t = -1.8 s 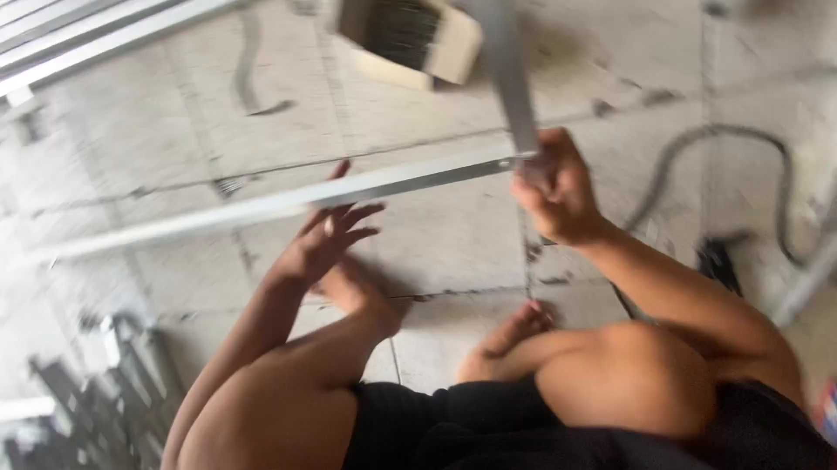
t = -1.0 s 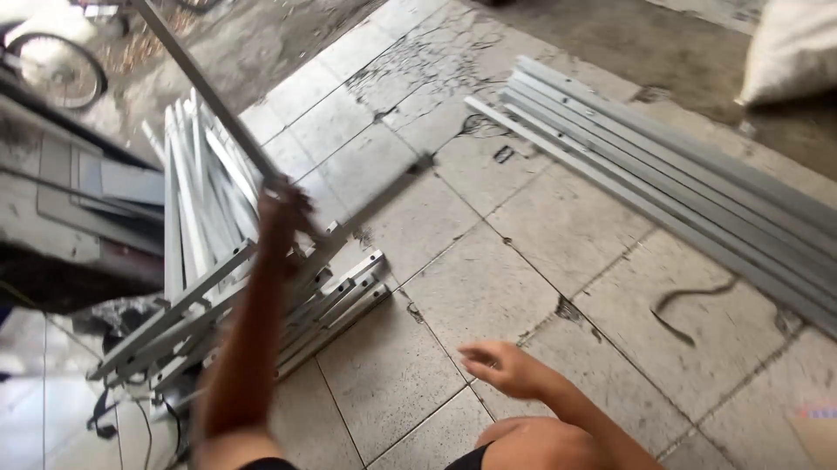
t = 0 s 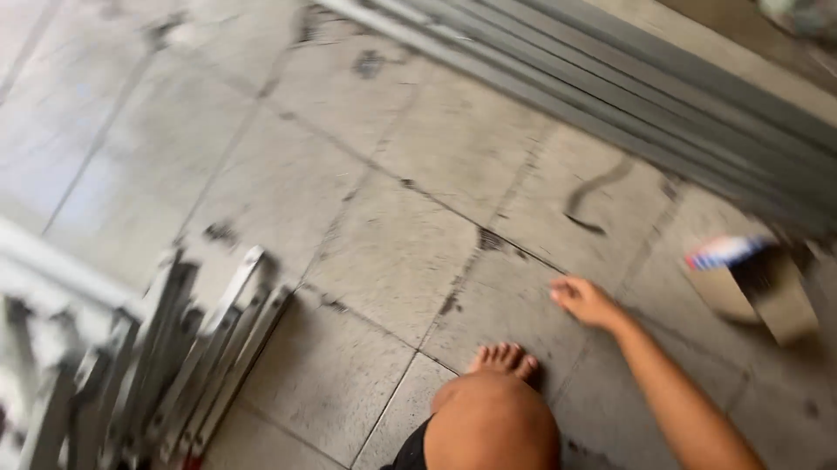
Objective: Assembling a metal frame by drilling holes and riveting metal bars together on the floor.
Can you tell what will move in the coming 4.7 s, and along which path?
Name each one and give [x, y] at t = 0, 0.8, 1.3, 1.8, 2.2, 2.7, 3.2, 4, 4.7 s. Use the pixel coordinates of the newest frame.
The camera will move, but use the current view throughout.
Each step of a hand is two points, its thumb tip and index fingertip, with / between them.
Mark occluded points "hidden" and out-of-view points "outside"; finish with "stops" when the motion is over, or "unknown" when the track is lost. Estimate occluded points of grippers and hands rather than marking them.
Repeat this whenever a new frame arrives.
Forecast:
long metal bar: [549, 104] [549, 104] [611, 37] [478, 287] [471, 283] [504, 277] [510, 274] [497, 287] [508, 280]
short metal bar with bracket: hidden outside outside outside outside [754, 405] [738, 392] [753, 421] [744, 406]
left hand: [423, 386]/[442, 375] [716, 127]/[745, 107] [759, 122]/[767, 113] [606, 379]/[617, 359] [589, 355]/[601, 346] [640, 354]/[660, 344] [646, 358]/[664, 348] [628, 364]/[642, 352] [649, 356]/[659, 344]
right hand: [560, 294]/[558, 288] outside outside outside outside/[773, 444] [697, 456]/[697, 454] [693, 458]/[695, 453] [701, 467]/[720, 468] [694, 462]/[719, 466]

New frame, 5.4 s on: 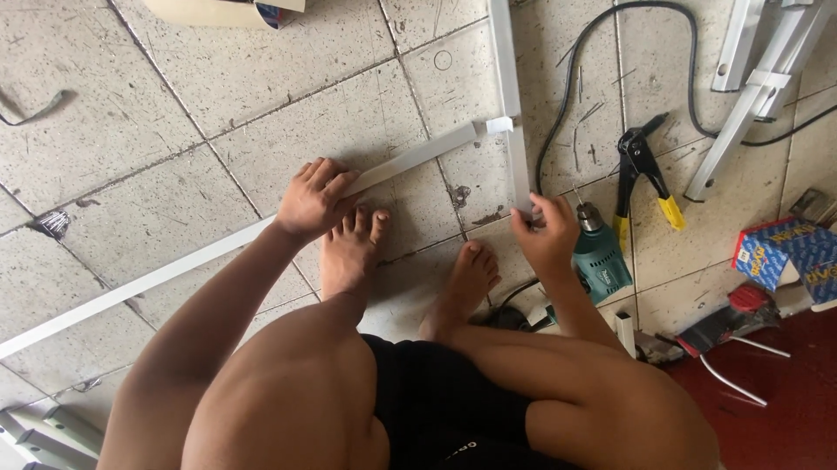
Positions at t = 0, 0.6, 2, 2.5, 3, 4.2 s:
long metal bar: [242, 238] [247, 237] [337, 223] [333, 220] [330, 226] [372, 216]
short metal bar with bracket: [509, 104] [483, 111] [497, 126] [499, 132] [498, 140] [493, 142]
green electric drill: [599, 261] [599, 261] [599, 261] [599, 261] [591, 281] [557, 246]
left hand: [365, 189]/[358, 173] [375, 188]/[367, 177] [482, 168]/[512, 121] [486, 164]/[513, 130] [487, 172]/[510, 135] [485, 175]/[505, 139]
right hand: [516, 207]/[531, 194] [512, 207]/[524, 191] [525, 213]/[536, 195] [538, 227]/[553, 200] [600, 299]/[590, 298] [586, 305]/[600, 244]

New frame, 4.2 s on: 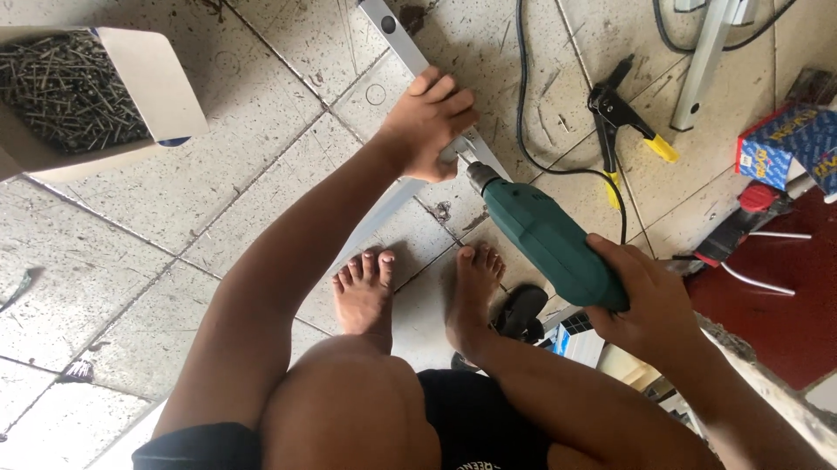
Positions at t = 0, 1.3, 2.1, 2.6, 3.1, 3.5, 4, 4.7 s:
long metal bar: [351, 248] [349, 248] [375, 227] [393, 214] [221, 363] [225, 358] [215, 360] [204, 366]
green electric drill: [549, 244] [544, 242] [511, 253] [504, 245] [493, 244] [496, 240] stops
left hand: [458, 165]/[471, 117] [459, 166]/[473, 113] [456, 164]/[473, 119] [450, 159]/[472, 118] [444, 156]/[472, 115] stops
right hand: [590, 302]/[596, 238] [589, 304]/[586, 240] [542, 317]/[512, 260] [500, 329]/[496, 249] [489, 322]/[483, 248] [502, 308]/[486, 244] [538, 278]/[487, 244] [532, 280]/[485, 236]

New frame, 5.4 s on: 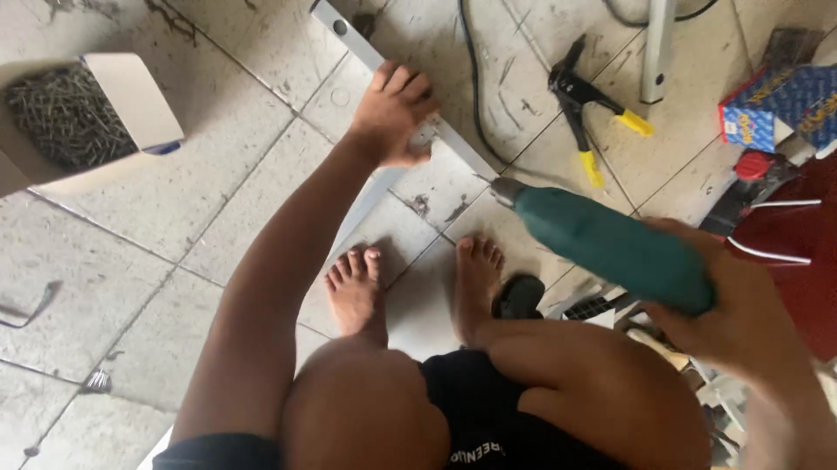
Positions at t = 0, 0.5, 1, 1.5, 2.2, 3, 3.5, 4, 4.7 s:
long metal bar: [343, 235] [267, 272] [267, 272] [267, 272] [267, 272] [267, 272] [267, 272] [304, 302] hidden
short metal bar with bracket: [425, 115] [408, 96] [408, 96] [408, 96] [408, 96] [408, 96] [408, 96] [438, 114] [425, 103]
green electric drill: [608, 245] [570, 228] [585, 229] stops
black rivet gun with yellow handles: [582, 102] [582, 102] [576, 105] [641, 75] [487, 179] [475, 174] [541, 185] [479, 173] [466, 153]
small rivet: hidden hidden hidden hidden [348, 187] [389, 160] [417, 151] [437, 145] hidden
left hand: [429, 142]/[434, 94] outside/[30, 107] unknown
right hand: [645, 313]/[644, 233] [581, 249]/[573, 243] [592, 148]/[617, 116] [624, 100]/[625, 66] [489, 187]/[516, 196] [504, 188]/[515, 210] [546, 210]/[539, 180] [492, 198]/[495, 166] [479, 177]/[480, 148]

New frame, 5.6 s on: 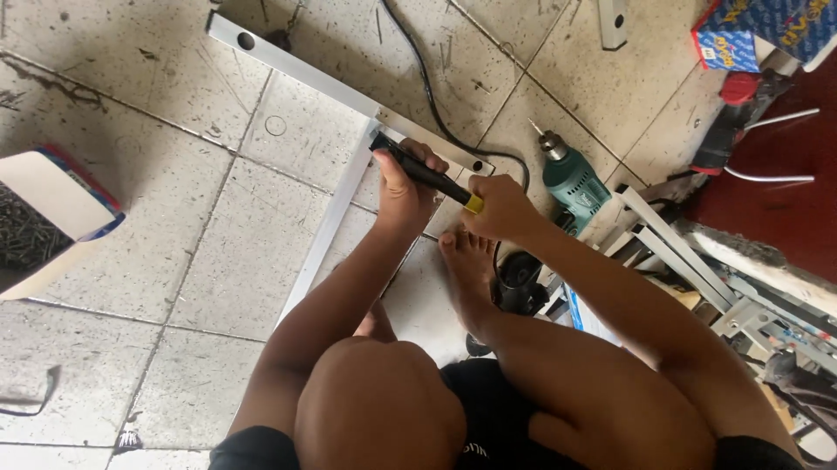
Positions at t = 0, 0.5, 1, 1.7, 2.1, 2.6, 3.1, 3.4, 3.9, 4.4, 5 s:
long metal bar: [298, 294] [298, 294] [298, 294] [298, 294] [298, 294] [298, 294] [298, 294] [298, 294] [249, 362] [259, 435] outside
short metal bar with bracket: [356, 101] [356, 101] [356, 101] [356, 101] [356, 101] [356, 101] [356, 101] [356, 101] [341, 96] [244, 248] [161, 361]
black rivet gun with yellow handles: [425, 174] [425, 186] [426, 185] [432, 187] [433, 183] [439, 182] [570, 151] outside outside stops
left hand: [368, 152]/[420, 156] [359, 154]/[420, 160] [363, 151]/[423, 159] [381, 148]/[435, 159] [374, 142]/[431, 153] [380, 135]/[435, 147] [532, 175]/[529, 116] [390, 262]/[381, 227] [298, 273]/[282, 269] [300, 372]/[281, 376] outside
right hand: [460, 217]/[478, 204] [459, 235]/[470, 199] [465, 240]/[469, 197] [454, 238]/[478, 221] [467, 221]/[478, 206] [463, 211]/[480, 203] [598, 227]/[591, 213] [549, 64]/[583, 60] [373, 73]/[379, 50] [300, 287]/[326, 254] [113, 317]/[104, 317]

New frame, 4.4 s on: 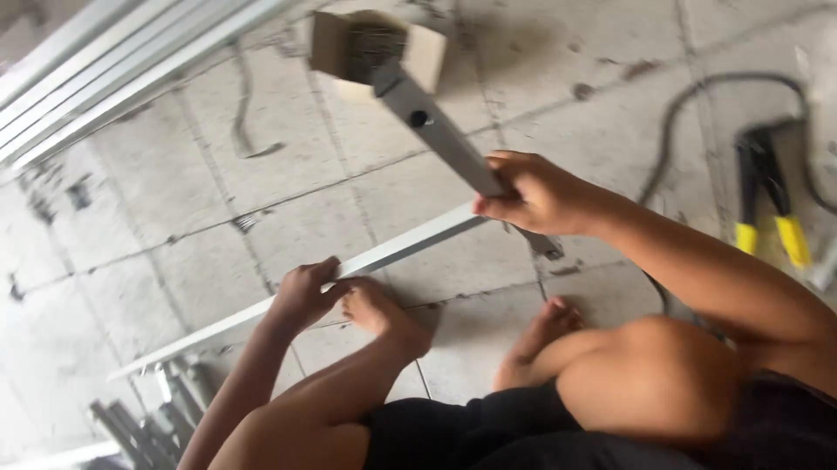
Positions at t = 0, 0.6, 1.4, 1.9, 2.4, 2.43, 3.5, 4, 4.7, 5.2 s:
long metal bar: [294, 294] [107, 333] outside outside hidden hidden hidden hidden hidden hidden
short metal bar with bracket: [471, 163] [333, 191] outside outside hidden hidden hidden hidden hidden hidden
long metal bar: hidden hidden [141, 161] [141, 161] [141, 161] [141, 161] outside [158, 57] [403, 222] [359, 231]
short metal bar with bracket: [810, 155] [810, 155] [810, 155] [810, 155] [810, 155] [810, 155] [810, 155] outside [733, 239] [777, 192]
left hand: [347, 286]/[333, 277] [170, 298]/[126, 306] outside outside [368, 385]/[357, 369] [411, 353]/[403, 331] [174, 1]/outside [162, 90]/[164, 78] [423, 228]/[420, 204] [402, 234]/[394, 208]
right hand: [473, 211]/[498, 209] [348, 139]/[336, 136] [267, 450]/[262, 438] [365, 268]/[367, 262] [386, 230]/[389, 215] [378, 227]/[380, 211] [719, 307]/[726, 294] [810, 125]/outside [761, 191]/[761, 181] [653, 262]/[658, 249]

